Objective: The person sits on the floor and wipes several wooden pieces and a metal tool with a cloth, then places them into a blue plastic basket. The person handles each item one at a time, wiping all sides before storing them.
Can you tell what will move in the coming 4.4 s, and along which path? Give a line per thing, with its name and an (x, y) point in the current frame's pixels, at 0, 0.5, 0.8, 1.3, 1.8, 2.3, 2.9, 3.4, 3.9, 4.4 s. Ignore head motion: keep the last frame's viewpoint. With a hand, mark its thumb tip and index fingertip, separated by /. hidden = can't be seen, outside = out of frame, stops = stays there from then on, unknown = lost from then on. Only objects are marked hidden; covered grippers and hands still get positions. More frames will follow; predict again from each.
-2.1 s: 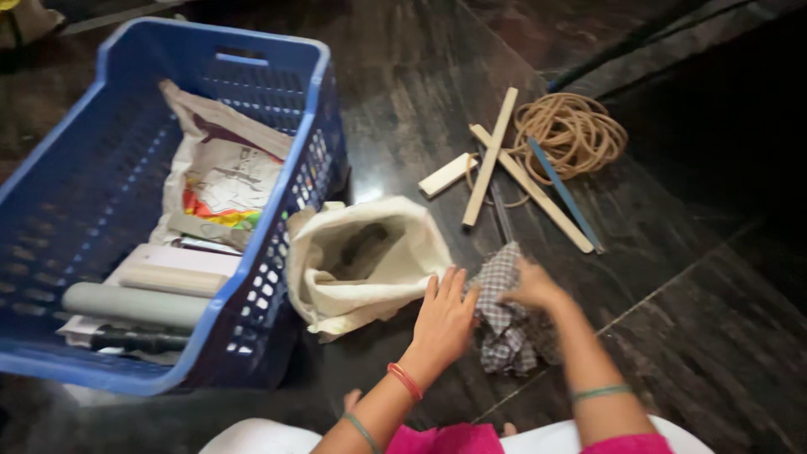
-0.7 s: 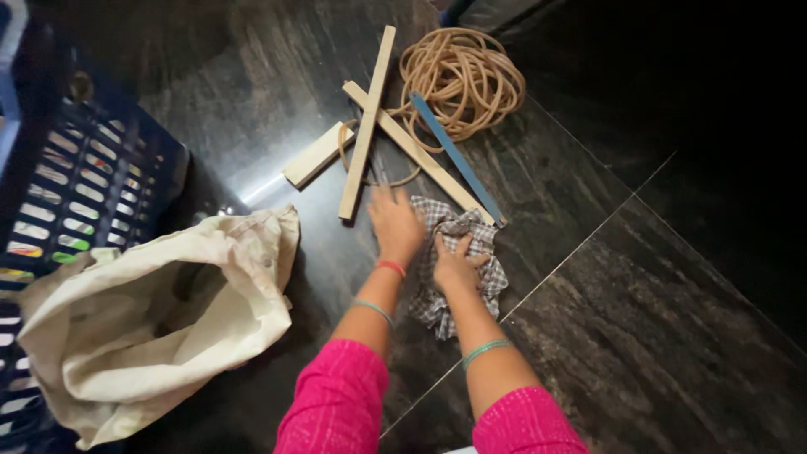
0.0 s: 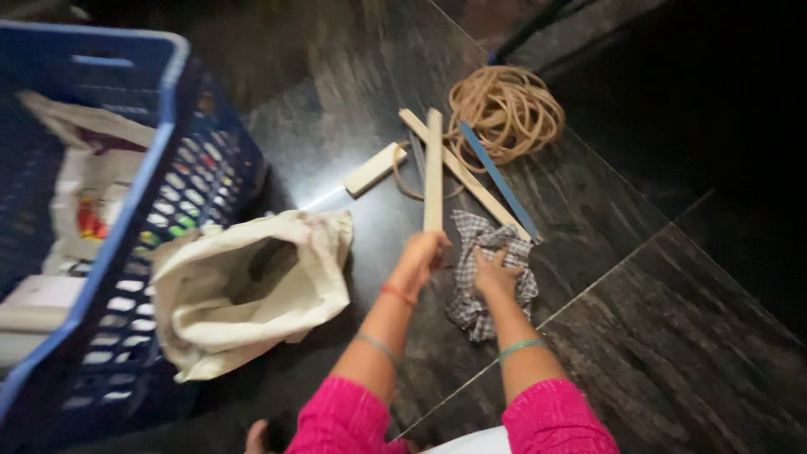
long square wooden stick: (434, 183) (400, 270) (399, 286) (385, 310) (394, 301) (394, 286) (335, 299) (314, 304) (356, 308) (351, 312)
checkered cloth: (489, 274) (433, 284) (370, 334) (436, 300) (364, 346) (416, 306) (370, 302) (431, 304) (327, 301) (427, 302)
left hand: (446, 238)/(443, 242) (384, 350)/(377, 347) (356, 360)/(353, 352) (326, 361)/(327, 343) (333, 345)/(324, 308) (335, 326)/(300, 286) (253, 317)/(276, 287) (219, 315)/(247, 291) (297, 310)/(308, 287) (300, 306)/(310, 289)
right hand: (473, 294)/(478, 248) (455, 281)/(449, 246) (373, 363)/(334, 330) (436, 311)/(423, 272) (367, 356)/(340, 307) (424, 301)/(414, 265) (380, 315)/(365, 278) (437, 298)/(426, 261) (365, 349)/(323, 302) (447, 306)/(425, 264)

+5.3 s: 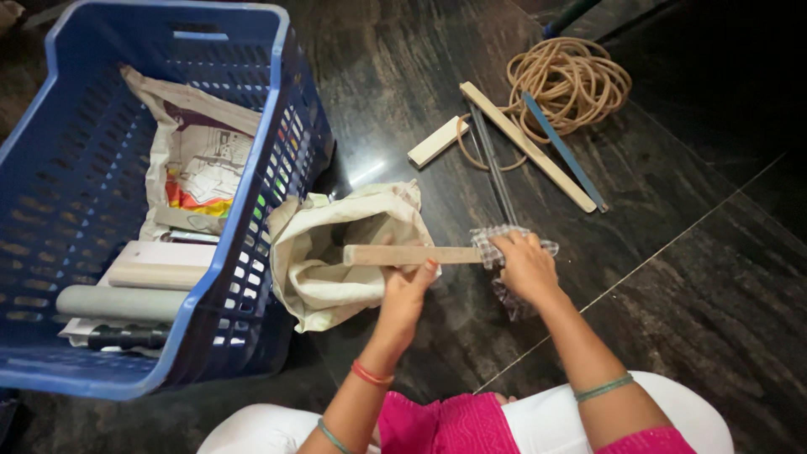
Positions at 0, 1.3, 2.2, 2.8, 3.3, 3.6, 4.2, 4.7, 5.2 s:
long square wooden stick: (448, 255) (370, 249) (385, 247) (403, 263) (425, 232) (423, 249) (439, 267) (419, 243) (371, 257)
checkered cloth: (508, 266) (522, 255) (544, 226) (447, 252) (542, 217) (538, 217) (445, 256) (546, 232) (500, 238)
left hand: (429, 260)/(394, 235) (312, 248)/(322, 231) (307, 250)/(330, 241) (326, 278)/(371, 260) (289, 254)/(308, 228) (286, 253)/(316, 257) (316, 273)/(353, 267) (246, 276)/(294, 232) (321, 248)/(351, 252)
right hand: (509, 270)/(490, 239) (535, 255)/(522, 222) (554, 241)/(538, 207) (467, 292)/(441, 250) (534, 251)/(525, 211) (529, 251)/(520, 213) (439, 291)/(437, 257) (544, 244)/(535, 207) (498, 260)/(491, 223)

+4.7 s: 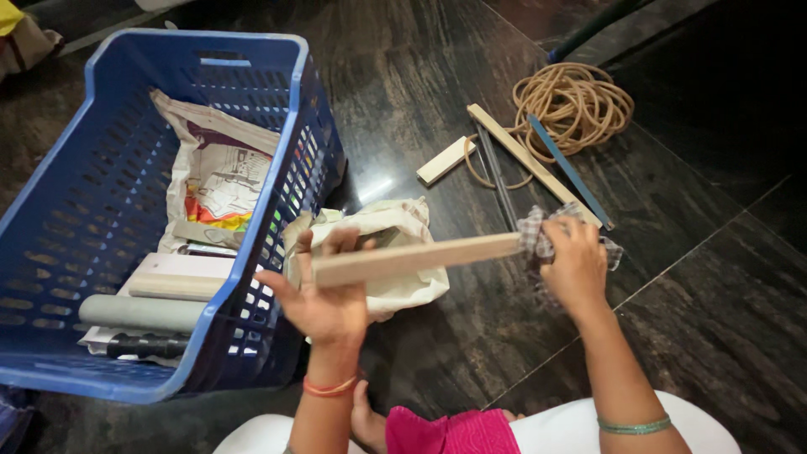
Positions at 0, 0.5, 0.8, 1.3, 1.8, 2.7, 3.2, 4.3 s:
long square wooden stick: (429, 256) (383, 268) (372, 270) (380, 270) (420, 279) (419, 295) (426, 301) (415, 285)
checkered cloth: (552, 248) (507, 254) (550, 269) (517, 265) (453, 286) (473, 320) (523, 331) (475, 286)
left hand: (263, 282)/(310, 241) (336, 258)/(364, 263) (290, 269)/(329, 267) (336, 267)/(344, 240) (383, 274)/(397, 240) (432, 286)/(400, 241) (414, 278)/(409, 243) (406, 270)/(393, 263)
right hand: (551, 261)/(542, 224) (505, 275)/(499, 239) (547, 268)/(542, 228) (516, 266)/(530, 228) (461, 306)/(447, 274) (476, 317)/(462, 267) (504, 309)/(491, 284) (466, 307)/(457, 260)

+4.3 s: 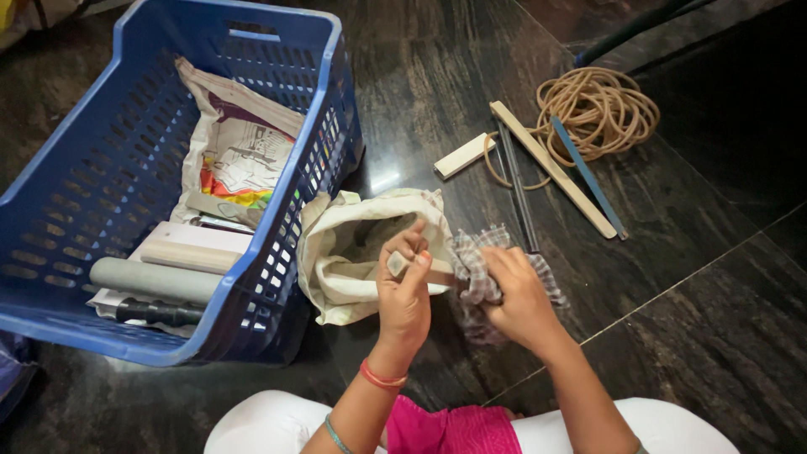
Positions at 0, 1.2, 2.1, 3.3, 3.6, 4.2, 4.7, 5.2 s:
long square wooden stick: (432, 274) (444, 280) (436, 268) (425, 260) (409, 253) (404, 196) (261, 178) (272, 172)
checkered cloth: (492, 280) (495, 281) (537, 273) (559, 279) (544, 282) (517, 266) stops
left hand: (425, 258)/(412, 250) (445, 266)/(452, 259) (390, 244)/(396, 240) (352, 237)/(370, 235) (338, 234)/(351, 224) (238, 246)/(234, 210) (144, 192)/(79, 179) (215, 269)/(204, 263)
right hand: (481, 300)/(476, 252) (497, 302)/(486, 261) (534, 276)/(555, 239) (541, 285)/(568, 259) (500, 269)/(532, 232) (467, 252)/(465, 224) (230, 206)/(254, 181) (249, 184)/(254, 169)

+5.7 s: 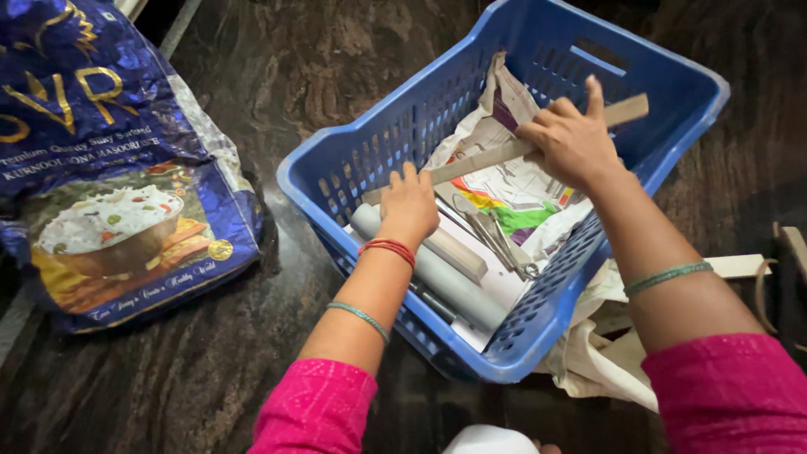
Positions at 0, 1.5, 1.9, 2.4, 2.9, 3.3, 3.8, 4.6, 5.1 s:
long square wooden stick: (507, 151) (430, 175) (431, 173) (437, 159) stops
checkered cloth: (787, 451) (787, 451) (787, 451) (787, 451) (787, 451) (787, 451) outside outside outside
long dark metal tool: (784, 303) (784, 303) (784, 303) (784, 303) (784, 303) (784, 303) (784, 303) outside (752, 408)
left hand: (428, 204)/(426, 175) (411, 188)/(424, 174) (404, 165)/(414, 158) (523, 203)/(526, 196) (696, 303)/(720, 270) (787, 445)/(793, 390) outside/(737, 435) outside/(767, 411) (802, 449)/(784, 370)
right hand: (529, 155)/(520, 136) (490, 178)/(489, 158) (505, 145)/(511, 138) (561, 198)/(576, 185) (688, 266)/(684, 247) (772, 398)/(791, 385) (734, 441)/(751, 427) outside outside

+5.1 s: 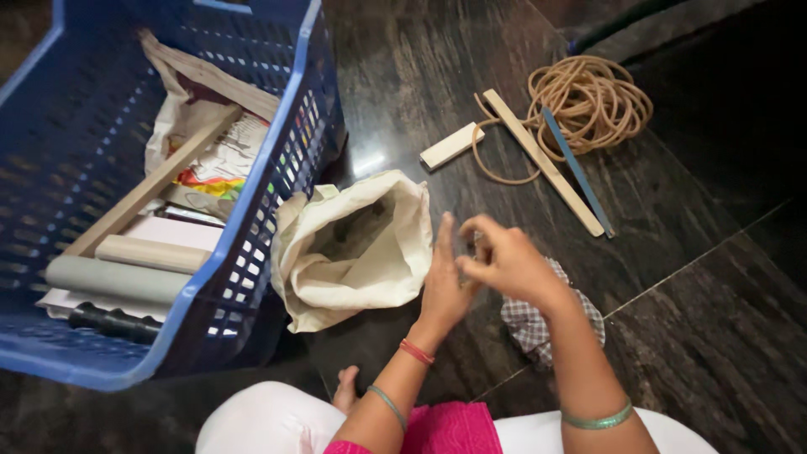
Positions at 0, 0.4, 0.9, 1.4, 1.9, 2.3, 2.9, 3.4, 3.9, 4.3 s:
checkered cloth: (545, 318) (545, 318) (542, 316) (534, 288) (512, 278) (490, 297) (493, 294) (500, 294) (497, 287) (491, 296)
long dark metal tool: (477, 252) (462, 233) (450, 234) (466, 237) (474, 238) (488, 241) (495, 236) stops
left hand: (485, 267)/(449, 218) (461, 248)/(450, 226) (428, 241)/(417, 228) (410, 232)/(426, 223) (425, 237)/(430, 235) (431, 240)/(445, 240) (440, 244)/(455, 238) (440, 246)/(458, 244) (455, 269)/(462, 254) (444, 254)/(455, 246)
right hand: (462, 260)/(464, 232) (508, 250)/(525, 233) (530, 280)/(540, 258) (510, 246)/(513, 220) (483, 254)/(489, 244) (472, 254)/(473, 248) (470, 274)/(457, 256) (476, 259)/(475, 247) (494, 261)/(486, 243) (472, 268)/(465, 257)

